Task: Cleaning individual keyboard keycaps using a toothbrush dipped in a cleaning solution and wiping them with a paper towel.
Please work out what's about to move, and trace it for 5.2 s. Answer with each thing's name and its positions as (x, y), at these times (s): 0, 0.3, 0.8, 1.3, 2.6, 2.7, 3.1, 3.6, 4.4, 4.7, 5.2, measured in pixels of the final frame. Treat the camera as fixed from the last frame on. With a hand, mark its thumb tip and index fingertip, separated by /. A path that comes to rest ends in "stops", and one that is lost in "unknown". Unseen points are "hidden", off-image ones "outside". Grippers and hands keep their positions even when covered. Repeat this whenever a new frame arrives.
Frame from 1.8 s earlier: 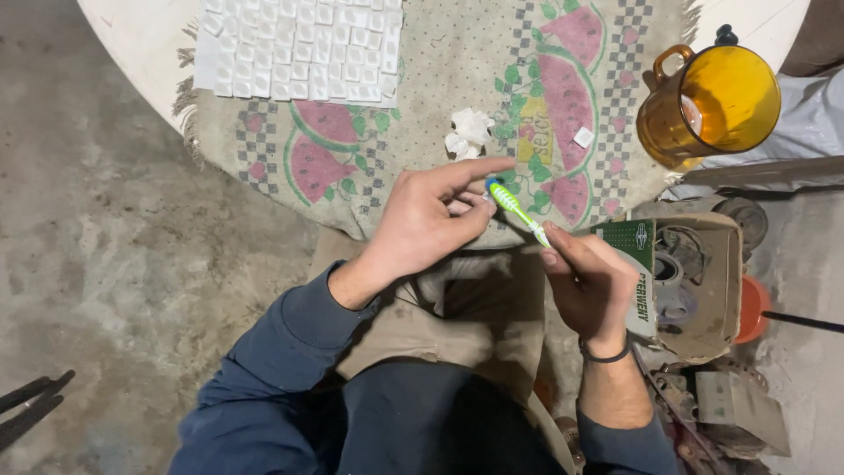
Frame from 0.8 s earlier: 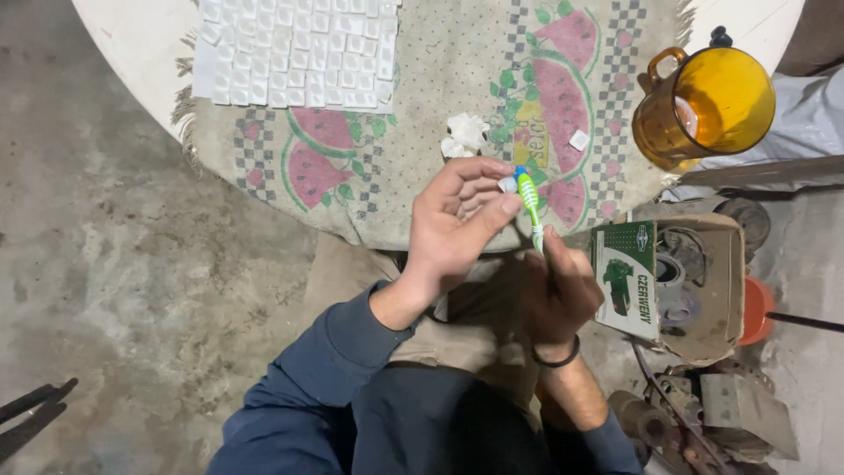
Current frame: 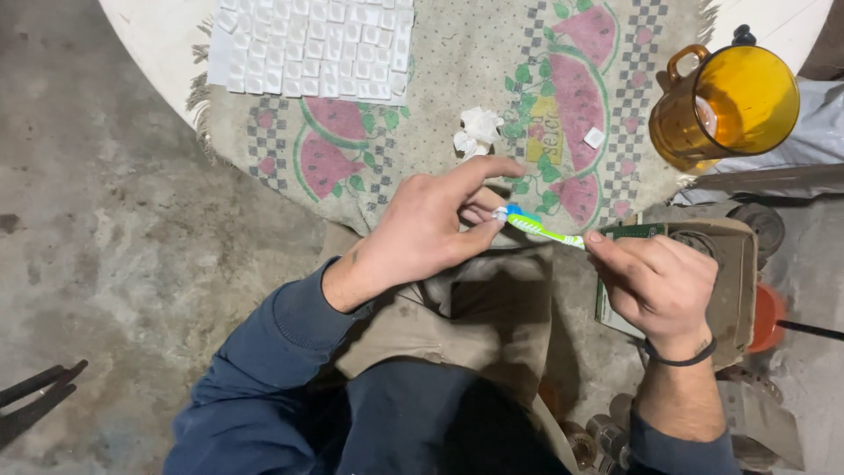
green and white toothbrush: (576, 241) (577, 243) (588, 185) (594, 188) stops
white keycap: (500, 214) (495, 218) (459, 170) (448, 165) hidden hidden hidden hidden hidden hidden hidden
crumpled white paper towel: (477, 132) (477, 132) (477, 132) (471, 140) (467, 177) (471, 185) (469, 221) (455, 238) (459, 232) (456, 216) (447, 214)
left hand: (496, 224)/(522, 169) (491, 227)/(514, 176) (453, 180)/(459, 158) (444, 175)/(449, 154) (451, 188)/(461, 138) (450, 200)/(473, 153) (452, 220)/(464, 166) (447, 232)/(456, 219) (439, 236)/(431, 207) (437, 233)/(435, 191) (427, 222)/(429, 204)
right hand: (598, 256)/(586, 235) (594, 251)/(584, 238) (590, 205)/(593, 181) (487, 137)/(490, 110) (467, 194)/(489, 178) (465, 193)/(487, 175) (473, 213)/(484, 185) (450, 234)/(469, 227) (454, 234)/(465, 213) (464, 231)/(468, 214) (448, 232)/(452, 220)

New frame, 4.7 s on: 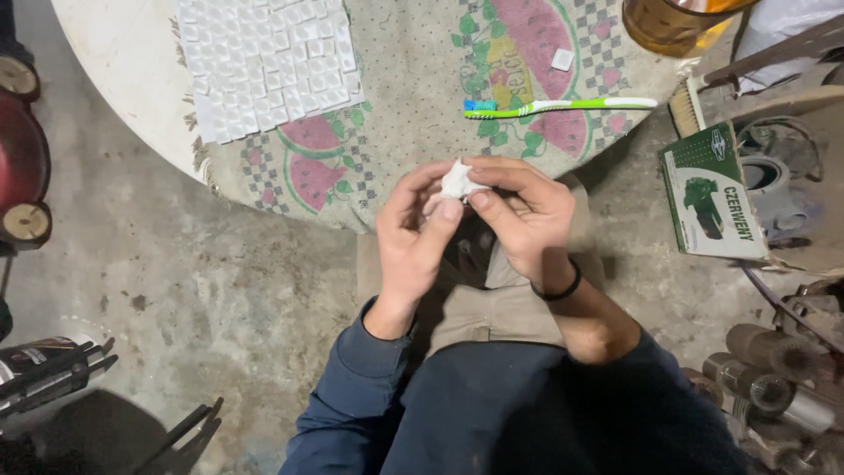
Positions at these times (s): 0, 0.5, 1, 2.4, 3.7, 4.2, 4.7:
crumpled white paper towel: (458, 182) (450, 182) (443, 180) (441, 168) (438, 171) (447, 167) (468, 157)
left hand: (450, 204)/(438, 164) (440, 196)/(438, 179) (430, 194)/(429, 179) (446, 189)/(430, 156) (430, 186)/(419, 165) (424, 179)/(415, 164) (435, 176)/(416, 155)
right hand: (478, 195)/(476, 177) (462, 200)/(460, 188) (448, 197)/(452, 188) (474, 173)/(470, 147) (466, 184)/(469, 168) (461, 181)/(470, 160) (480, 137)/(481, 103)

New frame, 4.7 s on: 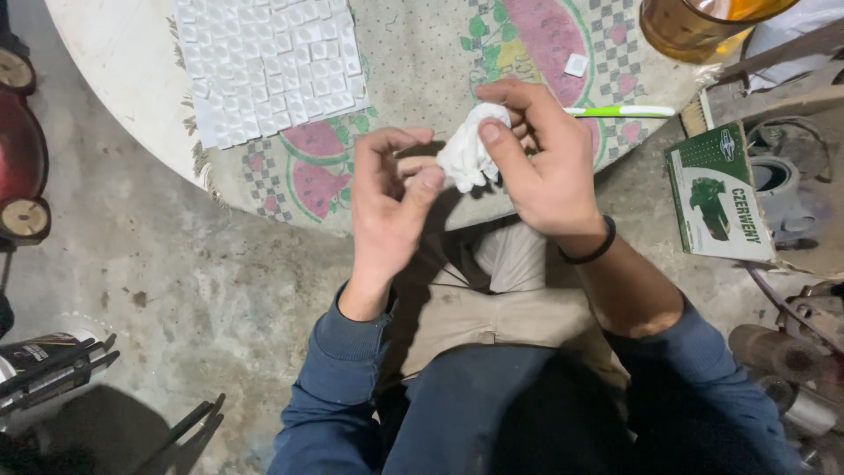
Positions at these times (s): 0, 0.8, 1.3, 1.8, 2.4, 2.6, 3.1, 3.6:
white keycap: hidden (433, 206) (429, 215) (396, 161) hidden hidden hidden hidden
crumpled white paper towel: (472, 148) (452, 108) stops
left hand: (439, 169)/(419, 146) (397, 156)/(401, 128) (406, 316)/(403, 300) (385, 325)/(385, 318) (348, 326)/(348, 317) (341, 328)/(341, 319) (350, 328)/(352, 321) (351, 327)/(354, 320)
right hand: (486, 128)/(487, 92) (445, 223)/(434, 191) (435, 223)/(435, 203) (405, 171)/(406, 150) (175, 107)/(179, 91) (172, 95)/(171, 83) (185, 103)/(186, 83) (204, 74)/(203, 60)

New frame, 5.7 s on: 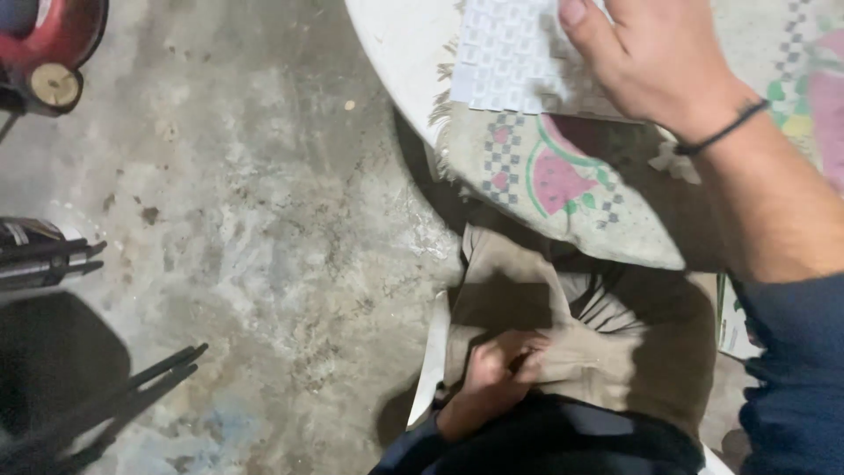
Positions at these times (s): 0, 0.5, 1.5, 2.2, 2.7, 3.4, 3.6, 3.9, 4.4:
white keycap: hidden outside hidden hidden hidden hidden outside outside (814, 205)
crumpled white paper towel: (677, 160) (677, 160) outside (818, 94) (813, 127) (804, 58) stops
left hand: (542, 357)/(545, 346) (577, 332)/(584, 306) outside (836, 101)/outside outside outside outside outside (810, 217)/(817, 191)
right hand: (568, 20)/(586, 12) outside outside outside outside outside outside outside outside

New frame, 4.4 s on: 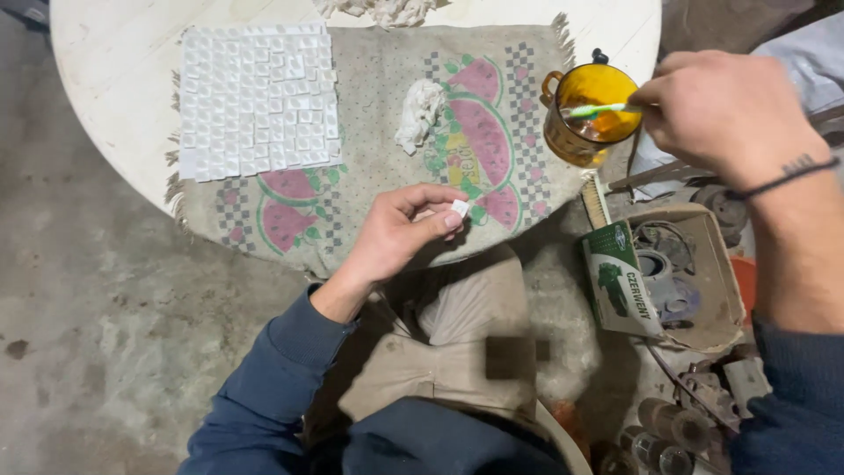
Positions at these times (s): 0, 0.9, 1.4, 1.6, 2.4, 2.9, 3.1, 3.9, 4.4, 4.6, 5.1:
green and white toothbrush: (624, 107) (521, 245) (513, 252) (501, 264) (496, 274) (481, 288) (475, 287) (475, 282) (471, 272) (477, 276) (471, 271)
white keycap: (459, 208) (464, 221) (482, 223) (478, 231) (462, 263) (444, 259) (432, 255) (435, 248) (432, 238) (427, 242) (429, 246)
left hand: (452, 219)/(461, 197) (456, 226)/(460, 210) (474, 241)/(479, 215) (478, 253)/(481, 233) (458, 271)/(458, 251) (439, 273)/(444, 251) (431, 267)/(433, 246) (434, 261)/(436, 245) (429, 250)/(428, 238) (423, 251)/(424, 238) (428, 258)/(426, 246)
right hand: (649, 115)/(641, 110) (526, 252)/(532, 233) (515, 262)/(522, 243) (504, 272)/(509, 253) (496, 284)/(502, 267) (480, 294)/(486, 281) (479, 294)/(485, 279) (480, 291)/(485, 277) (476, 284)/(481, 269) (483, 286)/(484, 271) (473, 283)/(475, 267)

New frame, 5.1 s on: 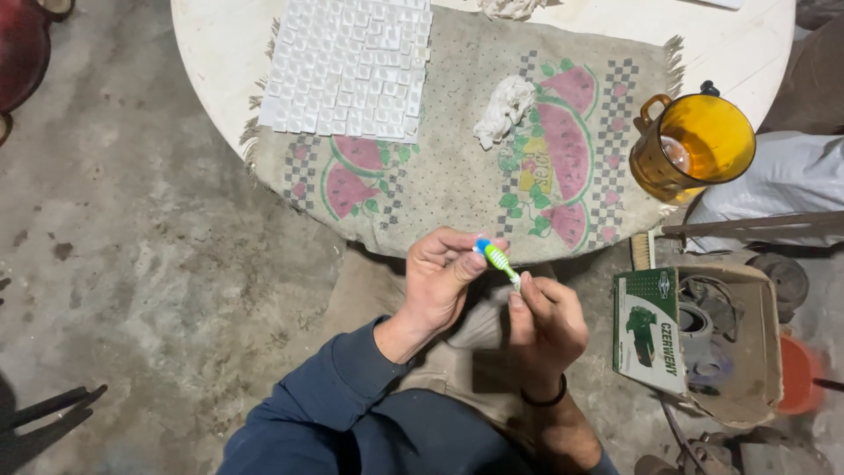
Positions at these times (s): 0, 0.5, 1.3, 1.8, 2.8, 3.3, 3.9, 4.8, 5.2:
green and white toothbrush: (517, 281) (512, 282) (499, 289) (498, 280) (490, 302) (505, 287) (516, 284) (485, 289) (489, 283)
white keycap: (480, 245) (476, 250) (475, 246) (463, 246) (440, 246) (457, 252) (457, 249) (452, 244) (465, 267)
left hand: (477, 257)/(477, 245) (469, 255)/(469, 241) (473, 263)/(471, 249) (471, 263)/(468, 250) (440, 254)/(442, 244) (452, 265)/(450, 253) (447, 256)/(446, 246) (448, 255)/(443, 244) (456, 268)/(450, 255)
right hand: (514, 293)/(523, 278) (514, 300)/(519, 282) (507, 300)/(504, 290) (507, 292)/(507, 283) (502, 303)/(507, 301) (510, 295)/(513, 285) (516, 290)/(525, 280) (491, 297)/(491, 292) (493, 290)/(494, 283)

